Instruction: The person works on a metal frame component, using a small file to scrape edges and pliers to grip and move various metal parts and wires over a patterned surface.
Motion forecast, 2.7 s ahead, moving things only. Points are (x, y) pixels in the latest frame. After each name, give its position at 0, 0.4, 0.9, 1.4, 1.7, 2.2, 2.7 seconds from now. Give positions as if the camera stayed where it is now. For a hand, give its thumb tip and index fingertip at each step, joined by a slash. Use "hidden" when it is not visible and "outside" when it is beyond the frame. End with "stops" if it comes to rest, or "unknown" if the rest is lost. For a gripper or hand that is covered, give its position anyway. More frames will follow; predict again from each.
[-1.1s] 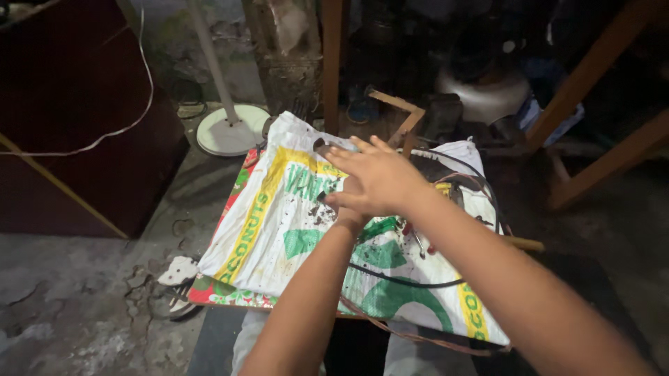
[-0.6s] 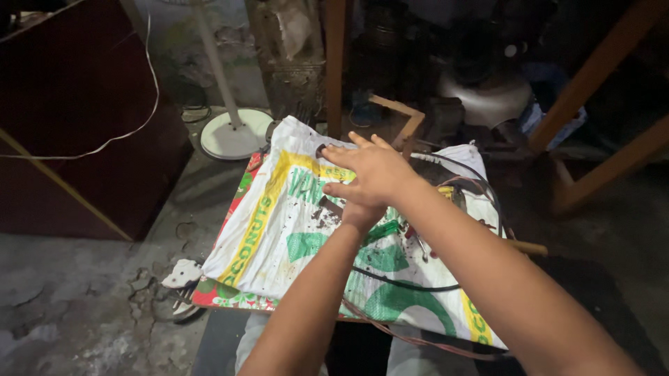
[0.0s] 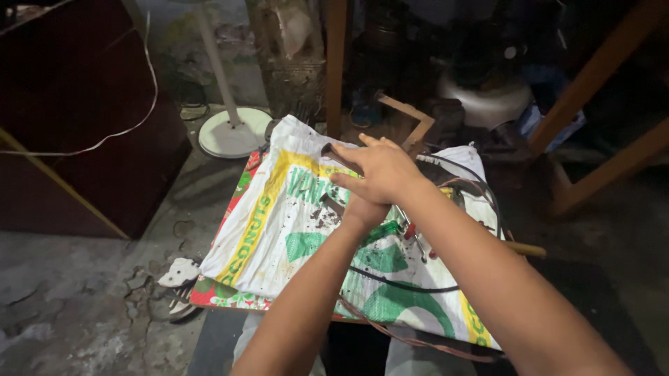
rusty angular metal frame: (390, 157) (392, 156) (383, 154) (377, 150) (387, 151) (383, 149) (384, 157)
left hand: (397, 191)/(396, 165) (403, 195)/(396, 172) (393, 194)/(391, 172) (383, 196)/(381, 168) (394, 190)/(395, 172) (392, 192)/(385, 166) (301, 133)/(315, 155)
right hand: (334, 182)/(336, 149) (358, 186)/(360, 158) (347, 197)/(350, 158) (325, 187)/(329, 148) (357, 204)/(359, 159) (345, 198)/(345, 152) (359, 184)/(348, 163)

